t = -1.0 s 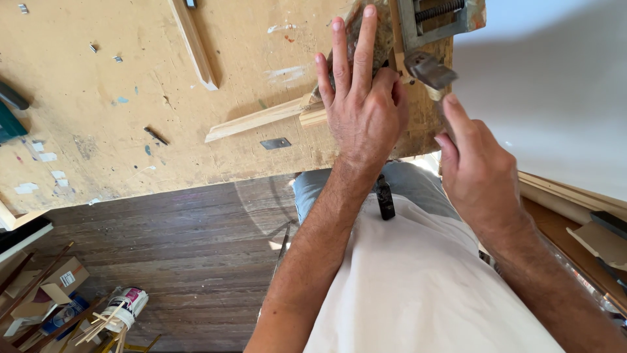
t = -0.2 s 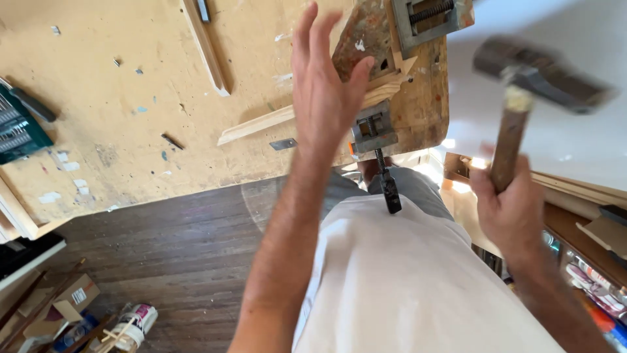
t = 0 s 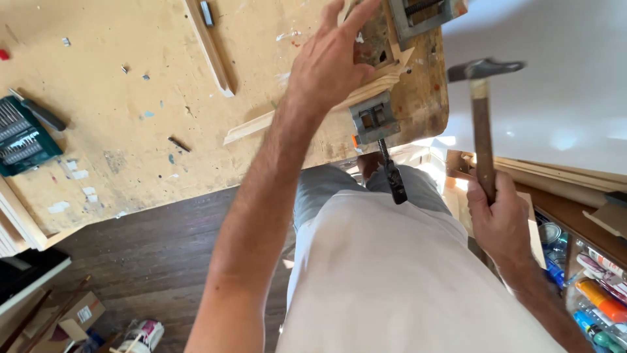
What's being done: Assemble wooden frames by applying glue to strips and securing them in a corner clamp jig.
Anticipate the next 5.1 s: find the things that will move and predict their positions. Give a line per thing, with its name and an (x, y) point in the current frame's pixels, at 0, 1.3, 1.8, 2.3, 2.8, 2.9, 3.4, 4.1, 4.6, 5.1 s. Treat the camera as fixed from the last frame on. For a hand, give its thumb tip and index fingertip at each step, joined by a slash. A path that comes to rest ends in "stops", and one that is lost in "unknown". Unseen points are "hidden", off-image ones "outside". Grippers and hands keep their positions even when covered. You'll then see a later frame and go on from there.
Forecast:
hammer with wooden handle: (482, 132) (464, 128) (483, 130) (444, 141) (136, 163) (105, 153) (83, 105) stops
metal corner clamp jig: (394, 71) (394, 71) (394, 71) (394, 71) (394, 71) (394, 71) (394, 71) (372, 107) (361, 140) (368, 117)
paint-stained triangular block: (370, 41) (370, 41) (370, 41) (370, 41) (370, 41) (370, 41) (370, 41) (348, 82) (342, 112) (346, 87)
long mitered wooden strip: (272, 120) (272, 120) (272, 120) (272, 120) (272, 120) (272, 120) (272, 120) (275, 122) (265, 131) (268, 121)
long mitered wooden strip: (390, 24) (390, 24) (390, 24) (390, 24) (390, 24) (390, 24) (390, 24) (370, 6) (380, 35) (373, 13)
short wooden spacer strip: (364, 92) (364, 92) (364, 92) (364, 92) (364, 92) (364, 92) (364, 92) (330, 127) (319, 148) (324, 129)
left hand: (369, 73)/outside (374, 73)/(379, 13) (369, 73)/(386, 7) (394, 88)/(400, 31) (167, 156)/(141, 138) (138, 144)/(109, 128) (118, 83)/(90, 67) (351, 206)/(346, 196) (321, 215)/(316, 201) (348, 213)/(348, 202)
right hand: (475, 183)/(480, 179) (463, 195)/(482, 168) (464, 193)/(475, 172) (431, 212)/(425, 192) (359, 207)/(353, 192) (355, 208)/(349, 193) (400, 167)/(401, 151) (481, 77)/(471, 53) (452, 138)/(469, 135) (476, 91)/(481, 62)

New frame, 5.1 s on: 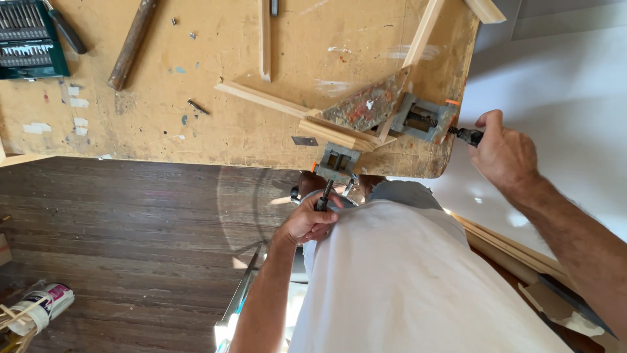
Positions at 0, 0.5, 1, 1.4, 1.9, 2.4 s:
metal corner clamp jig: (380, 137) (377, 122) (370, 121) (367, 121) (363, 112) (360, 108)
paint-stained triangular block: (368, 105) (371, 86) (365, 84) (360, 82) (360, 82) (352, 49)
long mitered wooden strip: (294, 109) (291, 87) (284, 81) stops
long mitered wooden strip: (414, 51) (419, 37) (417, 35) (412, 29) (412, 29) outside
short wooden spacer strip: (336, 135) (335, 115) (329, 112) (325, 113) (325, 113) (319, 112)
left hand: (337, 216)/(340, 207) (295, 198)/(304, 200) (300, 198)/(301, 203) (313, 168)/(288, 157) (348, 139)/(313, 120) (347, 140)/(306, 120)
right hand: (474, 146)/(485, 123) (488, 132)/(485, 136) (476, 146)/(484, 132) (409, 128)/(434, 85) (382, 115)/(404, 61) (364, 93)/outside

